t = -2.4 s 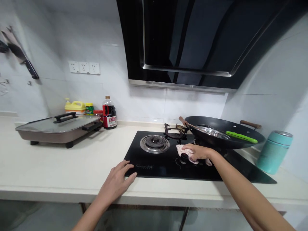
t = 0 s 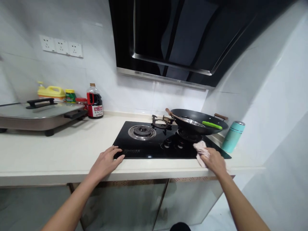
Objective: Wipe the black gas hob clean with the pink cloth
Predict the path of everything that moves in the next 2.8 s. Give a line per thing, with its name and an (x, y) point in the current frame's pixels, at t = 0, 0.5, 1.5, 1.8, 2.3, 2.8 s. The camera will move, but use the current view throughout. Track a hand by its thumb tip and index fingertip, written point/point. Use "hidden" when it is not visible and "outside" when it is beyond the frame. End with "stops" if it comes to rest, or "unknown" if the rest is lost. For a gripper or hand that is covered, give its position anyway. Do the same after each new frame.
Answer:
pink cloth: (202, 152) (219, 161) (150, 159) (150, 162) (152, 157) (159, 141)
left hand: (123, 155)/(122, 152) (123, 155)/(122, 152) (122, 155)/(122, 152) (145, 153)/(144, 144) (151, 160)/(152, 149) (163, 139)/(165, 136)
right hand: (203, 156)/(203, 150) (215, 164)/(222, 161) (157, 148)/(158, 143) (159, 159)/(155, 155) (202, 153)/(200, 152) (204, 156)/(202, 154)

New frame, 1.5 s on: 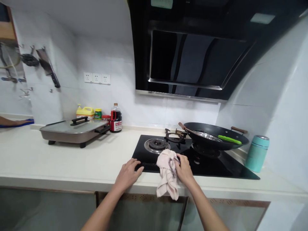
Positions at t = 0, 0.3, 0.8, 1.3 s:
pink cloth: (167, 172) (167, 175) (170, 170) (174, 154)
left hand: (141, 166)/(141, 163) (162, 165)/(161, 156) (169, 173)/(168, 161) (178, 152)/(180, 149)
right hand: (174, 161)/(174, 156) (176, 172)/(172, 168) (223, 169)/(220, 168) (225, 173)/(223, 171)

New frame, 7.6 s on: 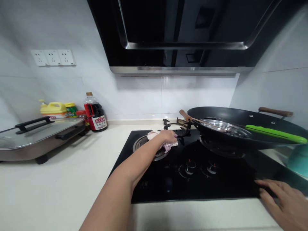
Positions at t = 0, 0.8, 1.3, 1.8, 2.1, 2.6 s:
pink cloth: (163, 140) (158, 174) (141, 207) (132, 185) (138, 190) (159, 185)
left hand: (175, 142)/(174, 139) (178, 183)/(175, 176) (150, 186)/(147, 185) (134, 156)/(131, 160) (137, 185)/(139, 161) (161, 192)/(166, 172)

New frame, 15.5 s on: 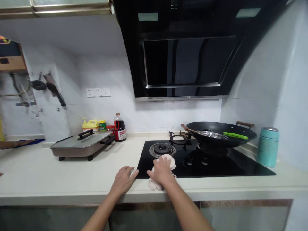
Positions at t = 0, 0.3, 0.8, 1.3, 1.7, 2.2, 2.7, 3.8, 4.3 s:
pink cloth: (163, 170) (176, 174) (227, 177) (177, 181) (182, 180) (171, 181) (179, 162) (195, 152) hidden
right hand: (149, 170)/(154, 163) (173, 173)/(171, 160) (224, 174)/(222, 166) (170, 177)/(169, 170) (180, 179)/(177, 166) (166, 175)/(164, 168) (173, 154)/(175, 152) (194, 155)/(190, 148) unknown

